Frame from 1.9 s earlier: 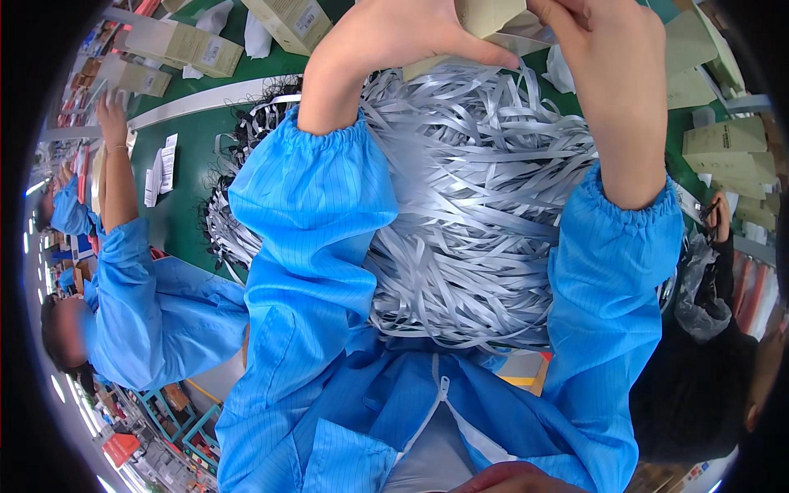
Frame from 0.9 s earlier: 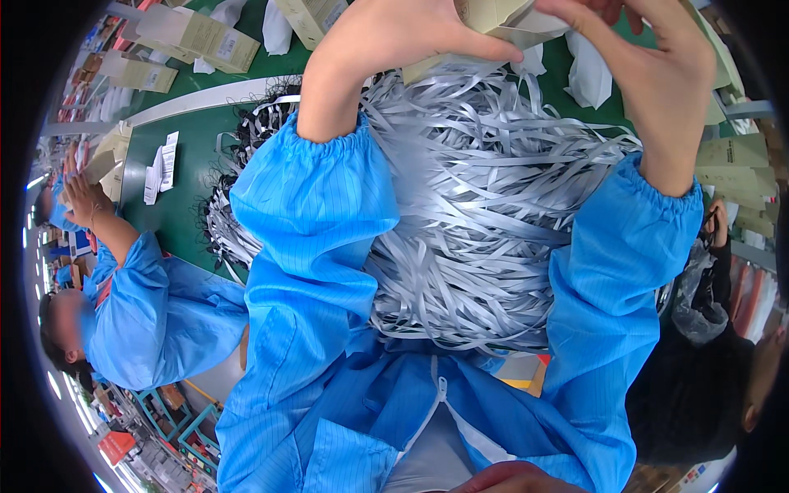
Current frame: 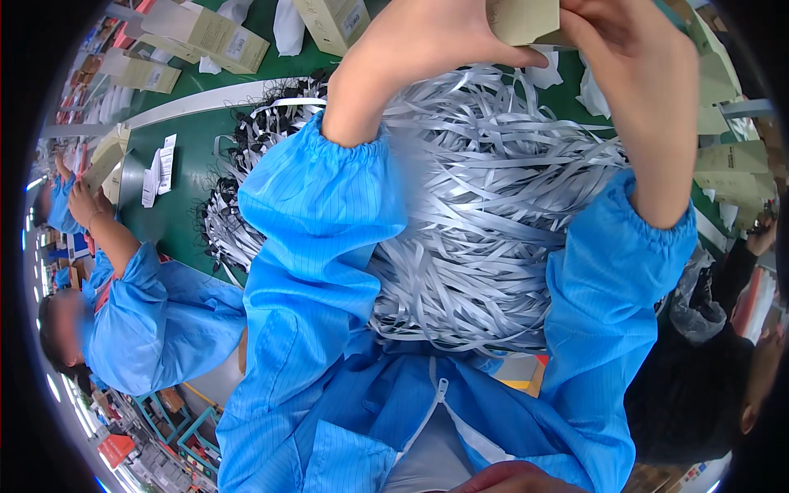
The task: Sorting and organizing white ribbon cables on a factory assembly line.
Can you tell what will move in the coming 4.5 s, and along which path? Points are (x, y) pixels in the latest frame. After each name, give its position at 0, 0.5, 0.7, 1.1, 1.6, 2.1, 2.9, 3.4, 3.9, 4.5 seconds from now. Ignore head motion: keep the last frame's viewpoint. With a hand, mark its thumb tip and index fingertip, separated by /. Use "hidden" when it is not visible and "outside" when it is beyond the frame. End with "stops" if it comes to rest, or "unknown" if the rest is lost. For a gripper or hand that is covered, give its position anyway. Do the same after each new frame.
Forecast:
beige cardboard box: (524, 20) (528, 20) (535, 20) (538, 24) (545, 13) (568, 29) (561, 64) stops
silver-white ribbon lanyard: hidden (592, 27) (618, 24) hidden hidden hidden (588, 3) (608, 71) (621, 38) outside
left hand: (520, 52)/outside (534, 57)/outside (536, 62)/outside unknown
right hand: (534, 10)/outside outside outside/(636, 1) (545, 10)/(546, 14) (570, 12)/(574, 17) outside/(606, 2) outside outside unknown

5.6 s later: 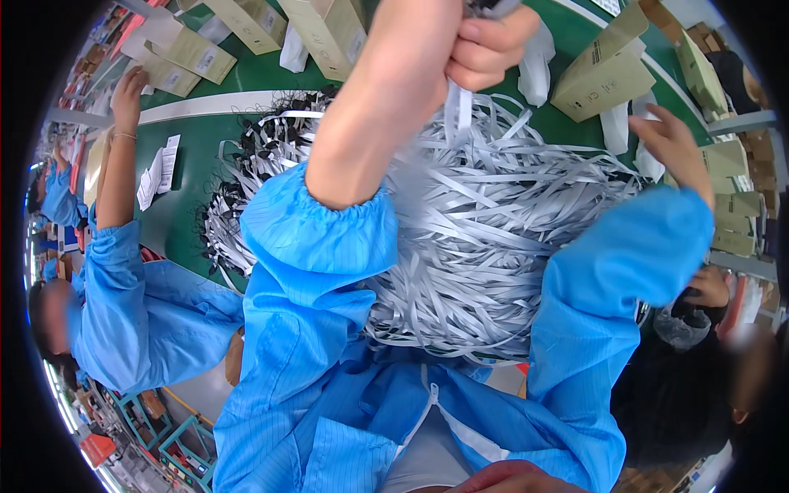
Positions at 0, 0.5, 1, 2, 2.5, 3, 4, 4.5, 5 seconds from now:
silver-white ribbon lanyard: (488, 9) (577, 50) (626, 25) (586, 54) (556, 66) (507, 88) (539, 108) (657, 131) (633, 146)
left hand: outside outside (440, 44)/(444, 26) (556, 17)/(525, 20) outside outside outside unknown
right hand: (635, 121)/(641, 106) (535, 31)/outside (646, 30)/(646, 7) (621, 12)/outside (727, 134)/(692, 76) (614, 97)/(454, 137) (538, 137)/(493, 113) (739, 73)/(730, 111) (711, 45)/(711, 73)

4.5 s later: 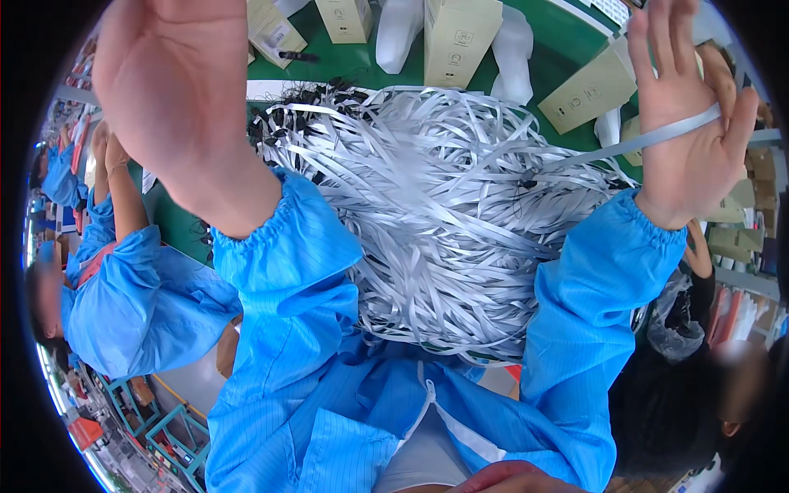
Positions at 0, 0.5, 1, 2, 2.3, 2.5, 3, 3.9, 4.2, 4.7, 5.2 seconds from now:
silver-white ribbon lanyard: (660, 133) (635, 146) (570, 103) outside outside hidden hidden hidden hidden hidden hidden
silver-white ribbon lanyard: hidden hidden hidden hidden hidden hidden hidden hidden (459, 89) (554, 74) (692, 169)
right hand: (741, 78)/(732, 115) (714, 49)/(713, 76) (524, 89)/(509, 78) unknown

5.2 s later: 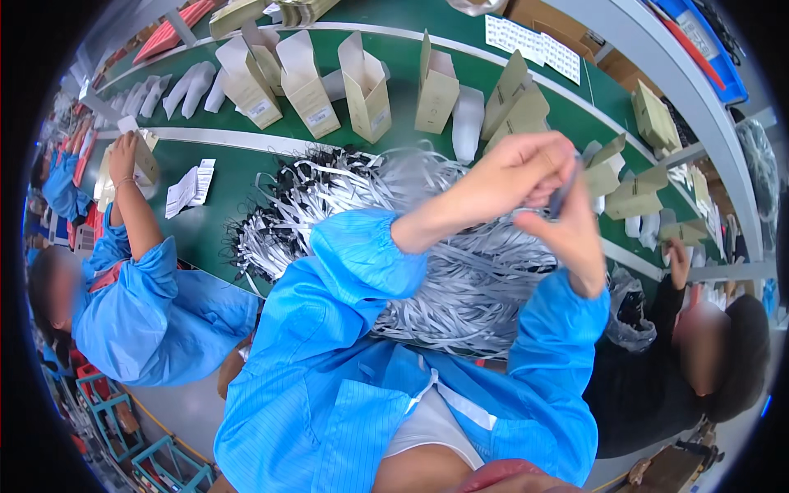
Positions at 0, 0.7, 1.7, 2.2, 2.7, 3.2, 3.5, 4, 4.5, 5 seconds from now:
silver-white ribbon lanyard: (563, 191) (606, 155) hidden hidden hidden hidden hidden hidden hidden hidden
silver-white ribbon lanyard: hidden hidden (493, 175) (523, 154) (469, 135) (543, 174) (542, 169) (541, 161) (576, 164) (516, 157)
left hand: (565, 145)/(573, 179) (491, 177)/(486, 170) (490, 177)/(487, 178) (472, 175)/(471, 176) (480, 147)/(481, 149) (506, 183)/(514, 156) (461, 221)/(456, 212) (536, 226)/(538, 190) (505, 173)/(486, 187) (515, 148)/(510, 157)
right hand: (515, 200)/(544, 157) (652, 132)/(626, 131) (608, 137)/(585, 129) (571, 136)/(556, 144) (449, 180)/(438, 167) (652, 136)/(621, 156) (678, 146)/(663, 172) (551, 146)/(539, 166) (660, 134)/(632, 132) (517, 124)/(507, 146)

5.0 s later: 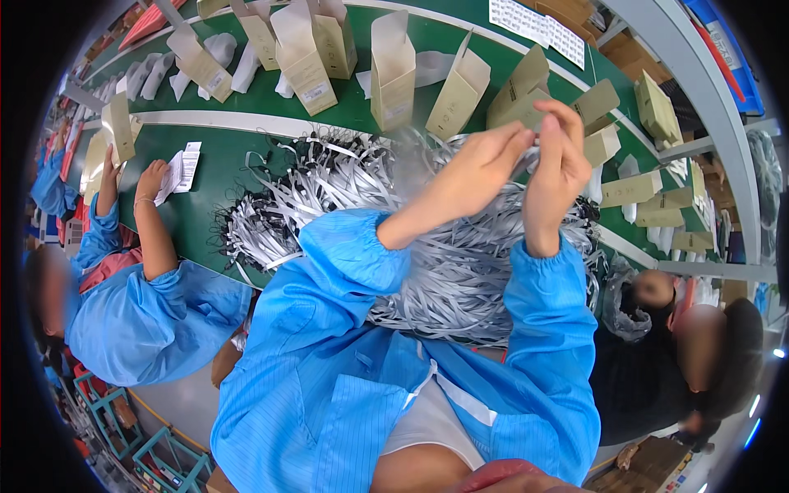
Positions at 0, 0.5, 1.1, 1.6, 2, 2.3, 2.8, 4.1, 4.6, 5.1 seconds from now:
silver-white ribbon lanyard: (533, 150) (610, 106) (567, 90) (570, 109) hidden hidden hidden hidden hidden hidden
silver-white ribbon lanyard: hidden hidden hidden hidden hidden (457, 148) (483, 132) (496, 184) (558, 167) (562, 116)
left hand: (532, 141)/(524, 149) (452, 144)/(447, 136) (429, 180)/(415, 187) (440, 146)/(435, 140) (448, 148)/(447, 145) (443, 155)/(449, 148) (449, 158)/(477, 131) (535, 127)/(530, 174) (526, 157)/(532, 166) (450, 157)/(446, 156)
right hand: (539, 116)/(524, 138) (635, 62)/(627, 75) (580, 69)/(572, 66) (569, 110)/(561, 97) (573, 103)/(564, 95) (606, 103)/(602, 97) (518, 135)/(540, 84) (450, 225)/(445, 163) (622, 162)/(596, 161) (577, 98)/(567, 98)

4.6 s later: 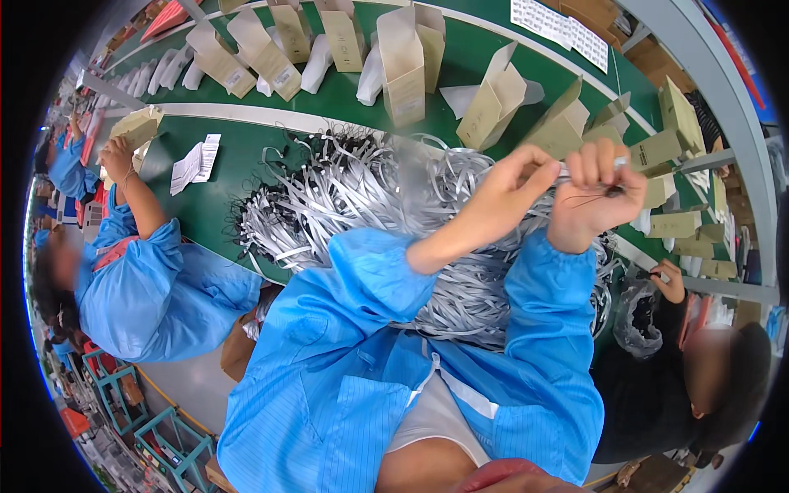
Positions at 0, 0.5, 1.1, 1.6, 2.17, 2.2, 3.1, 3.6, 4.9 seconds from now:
silver-white ribbon lanyard: (579, 170) (587, 122) hidden hidden hidden hidden hidden hidden hidden
silver-white ribbon lanyard: hidden hidden (520, 133) (603, 155) (586, 134) (584, 136) hidden hidden hidden
silver-white ribbon lanyard: hidden hidden hidden hidden hidden hidden (497, 176) (572, 117) (559, 123)
left hand: (546, 159)/(553, 170) (472, 159)/(468, 159) (518, 121)/(519, 116) (573, 229)/(581, 192) (579, 110)/(592, 131) (569, 111)/(581, 129) (498, 178)/(503, 174) (580, 105)/(595, 95) (533, 119)/(539, 108)
right hand: (647, 168)/(620, 166) (603, 103)/(593, 103) (514, 137)/(508, 113) (661, 119)/(626, 142) (593, 152)/(582, 128) (607, 141)/(594, 123) (570, 106)/(565, 110) (557, 160)/(514, 150) (623, 89)/(604, 92)

